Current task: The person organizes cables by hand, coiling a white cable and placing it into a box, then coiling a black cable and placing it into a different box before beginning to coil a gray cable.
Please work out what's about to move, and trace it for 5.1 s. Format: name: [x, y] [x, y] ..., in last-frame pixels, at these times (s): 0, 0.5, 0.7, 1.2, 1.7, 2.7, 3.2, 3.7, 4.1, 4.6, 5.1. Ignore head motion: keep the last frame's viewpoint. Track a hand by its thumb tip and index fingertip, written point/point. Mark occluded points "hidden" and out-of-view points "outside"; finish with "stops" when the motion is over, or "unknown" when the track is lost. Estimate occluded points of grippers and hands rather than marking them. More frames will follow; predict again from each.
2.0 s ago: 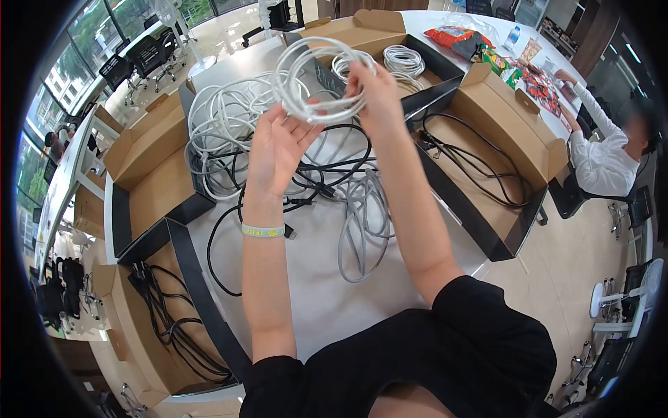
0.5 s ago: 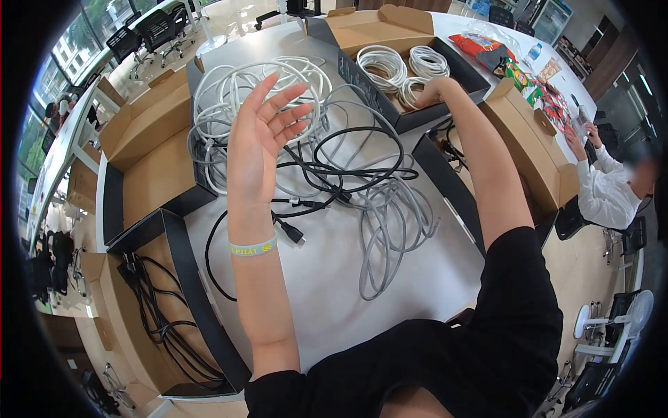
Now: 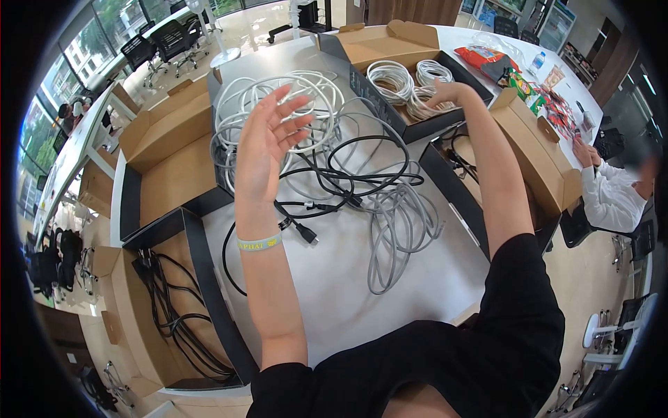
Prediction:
black display cable: [361, 172] [361, 172] [361, 172] [361, 172] [374, 154] [483, 189] [334, 177] [373, 216] [448, 142] [486, 160] [487, 182]
left hand: [268, 100]/[289, 91] [157, 137]/[178, 109] [137, 150]/[155, 123] [248, 154]/[243, 176] [318, 171]/[295, 154] [350, 140]/[364, 136] [267, 104]/[290, 106] [315, 139]/[322, 119] [388, 173]/[367, 159] [316, 167]/[292, 160] [307, 110]/[332, 112]
right hand: [424, 109]/[437, 80] [411, 118]/[420, 108] [411, 111]/[419, 98] [367, 166]/[367, 130] [415, 97]/[406, 84] [622, 214]/[624, 196] [389, 115]/[379, 90] [331, 232]/[324, 108] [584, 130]/[564, 153] [613, 193]/[601, 198] [622, 233]/[609, 248]

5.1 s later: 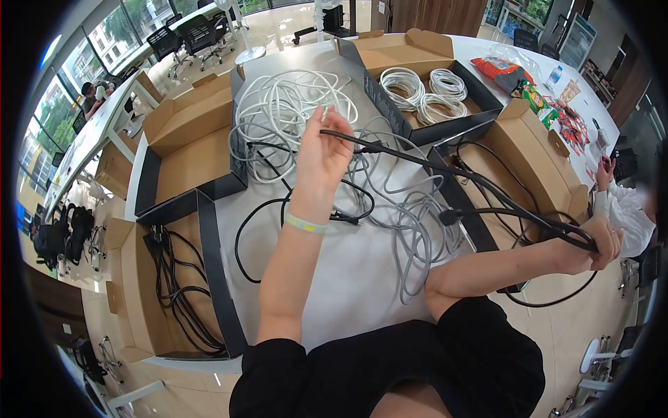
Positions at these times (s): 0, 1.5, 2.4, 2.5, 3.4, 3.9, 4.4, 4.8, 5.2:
black display cable: [480, 183] [462, 214] [444, 212] [423, 183] [317, 152] [322, 221] [254, 198] [203, 257] [218, 222]
left hand: [316, 107]/[340, 111] [156, 330]/[196, 356] [397, 129]/[438, 159] [354, 110]/[404, 122] [116, 207]/[119, 197] [102, 194]/[137, 183] [286, 166]/[248, 155] [99, 289]/[120, 284] [90, 329]/[123, 325]
right hand: [620, 243]/[604, 258] [616, 229]/[598, 229] [591, 288]/[522, 260] [586, 296]/[492, 288] [570, 122]/[561, 119] [559, 128]/[539, 131] [301, 200]/[303, 146] [270, 209]/[257, 187] [308, 146]/[313, 141]

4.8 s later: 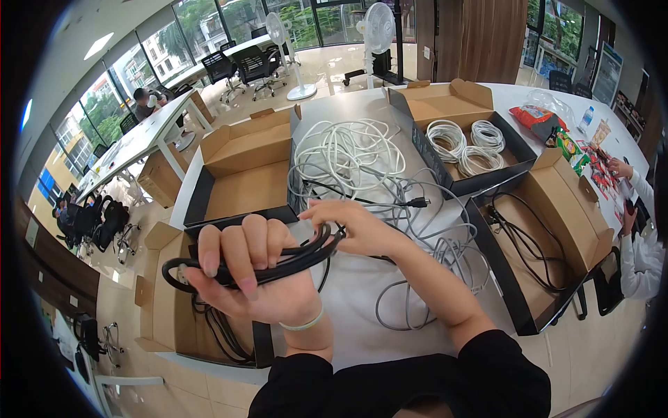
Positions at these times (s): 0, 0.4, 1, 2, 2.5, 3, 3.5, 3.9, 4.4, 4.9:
black display cable: [273, 270] [295, 244] [261, 239] [230, 181] [236, 193] [232, 198] [241, 196] stops
black power cable: [360, 202] [360, 202] [360, 202] [360, 202] [360, 202] [360, 202] [360, 202] [342, 235] [343, 209] [370, 197]
loose gray cable: [438, 261] [438, 261] [438, 261] [438, 261] [438, 261] [438, 261] [438, 261] [411, 236] [423, 247] [419, 252]
left hand: [174, 277]/[203, 277] [152, 308]/[190, 311] [169, 223]/[176, 226] [210, 162]/[226, 160] [254, 172]/[249, 182] [283, 180]/[252, 184] [259, 148]/[262, 153] [342, 228]/[323, 227] [347, 233]/[328, 228] [352, 225]/[352, 201]
right hand: [325, 241]/[316, 221] [363, 191]/[368, 187] [336, 276]/[304, 229] [345, 226]/[338, 174] [364, 216]/[358, 169] [365, 223]/[361, 185] [363, 250]/[362, 241] [401, 191]/[391, 187] [407, 183]/[402, 162] [394, 174]/[377, 161]

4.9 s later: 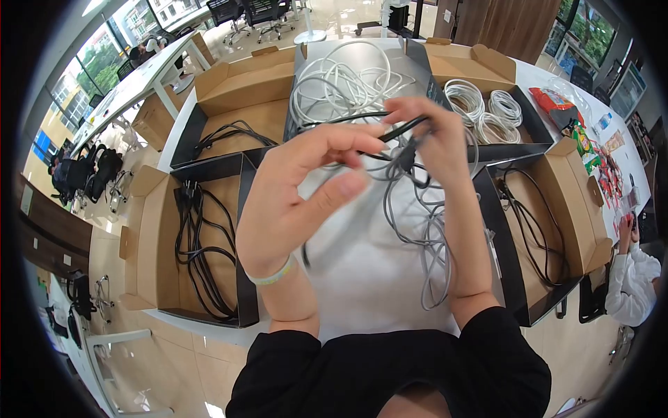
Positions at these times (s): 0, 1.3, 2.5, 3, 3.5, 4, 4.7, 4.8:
black power cable: [395, 141] [455, 153] [447, 163] [478, 222] [454, 204] [420, 209] [405, 331] [404, 336]
left hand: [368, 175]/[369, 144] [245, 137]/[306, 110] [225, 236]/[294, 225] [420, 235]/[423, 198] [367, 131]/[362, 128] [227, 111]/[224, 127] [205, 167]/[284, 144] [252, 159]/[335, 149]
right hand: [415, 122]/[397, 105] [618, 181]/[595, 138] [486, 97]/[492, 96] [627, 183]/[602, 172] [607, 156]/[598, 151] [630, 229]/[609, 215] [615, 221]/[581, 190] [587, 179]/[534, 161]

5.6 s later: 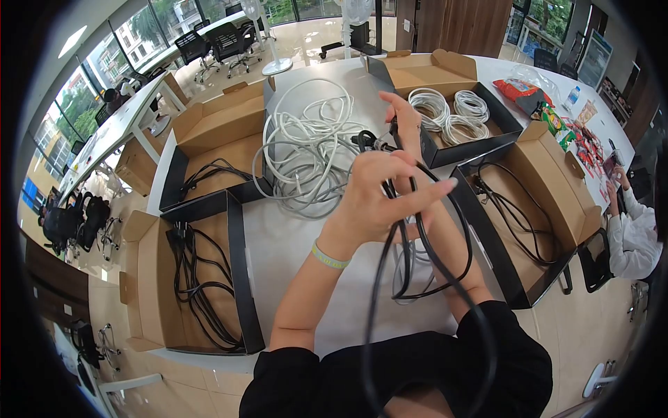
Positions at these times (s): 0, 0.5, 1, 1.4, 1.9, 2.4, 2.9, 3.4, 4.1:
black power cable: [417, 230] [428, 238] [329, 128] [418, 151] [434, 147] [447, 162] [454, 170] [513, 238] [204, 115]
left hand: [427, 206]/[444, 183] [427, 202]/[430, 176] [328, 132]/[331, 139] [404, 165]/[387, 168] [404, 176]/[386, 182] [392, 191]/[376, 195] [414, 187]/[389, 188] [485, 295]/[446, 286] [172, 123]/[167, 118]
right hand: [374, 145]/[382, 101] [365, 142]/[374, 110] [371, 187]/[367, 112] [448, 108]/[464, 87] [500, 120]/[515, 83] [551, 107]/[530, 126] [581, 138]/[569, 158] [591, 150]/[584, 168] [464, 105]/[422, 64]

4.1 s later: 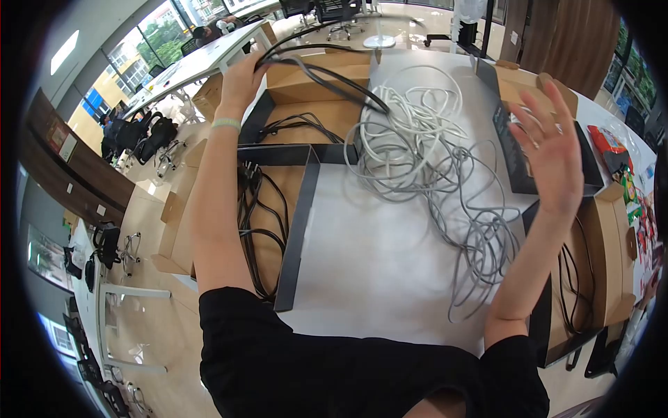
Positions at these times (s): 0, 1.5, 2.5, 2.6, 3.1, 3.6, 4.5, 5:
black display cable: [297, 124] [311, 126] [524, 270] [542, 297] [634, 267] [572, 266] stops
black power cable: [308, 65] [300, 116] [548, 268] [558, 292] [641, 276] [577, 264] stops
left hand: [272, 64]/[267, 58] [282, 131]/[281, 123] [519, 235]/[520, 245] [565, 263]/[575, 270] [617, 209]/[622, 186] [562, 249]/[564, 218] [547, 272]/[588, 225] [545, 276]/[571, 228]
right hand: [580, 145]/[546, 88] [638, 167]/[630, 167] [511, 233]/[554, 190] [509, 286]/[527, 242] [607, 321]/[608, 311] [570, 296]/[577, 293] [554, 295]/[584, 267] [564, 287]/[586, 268]

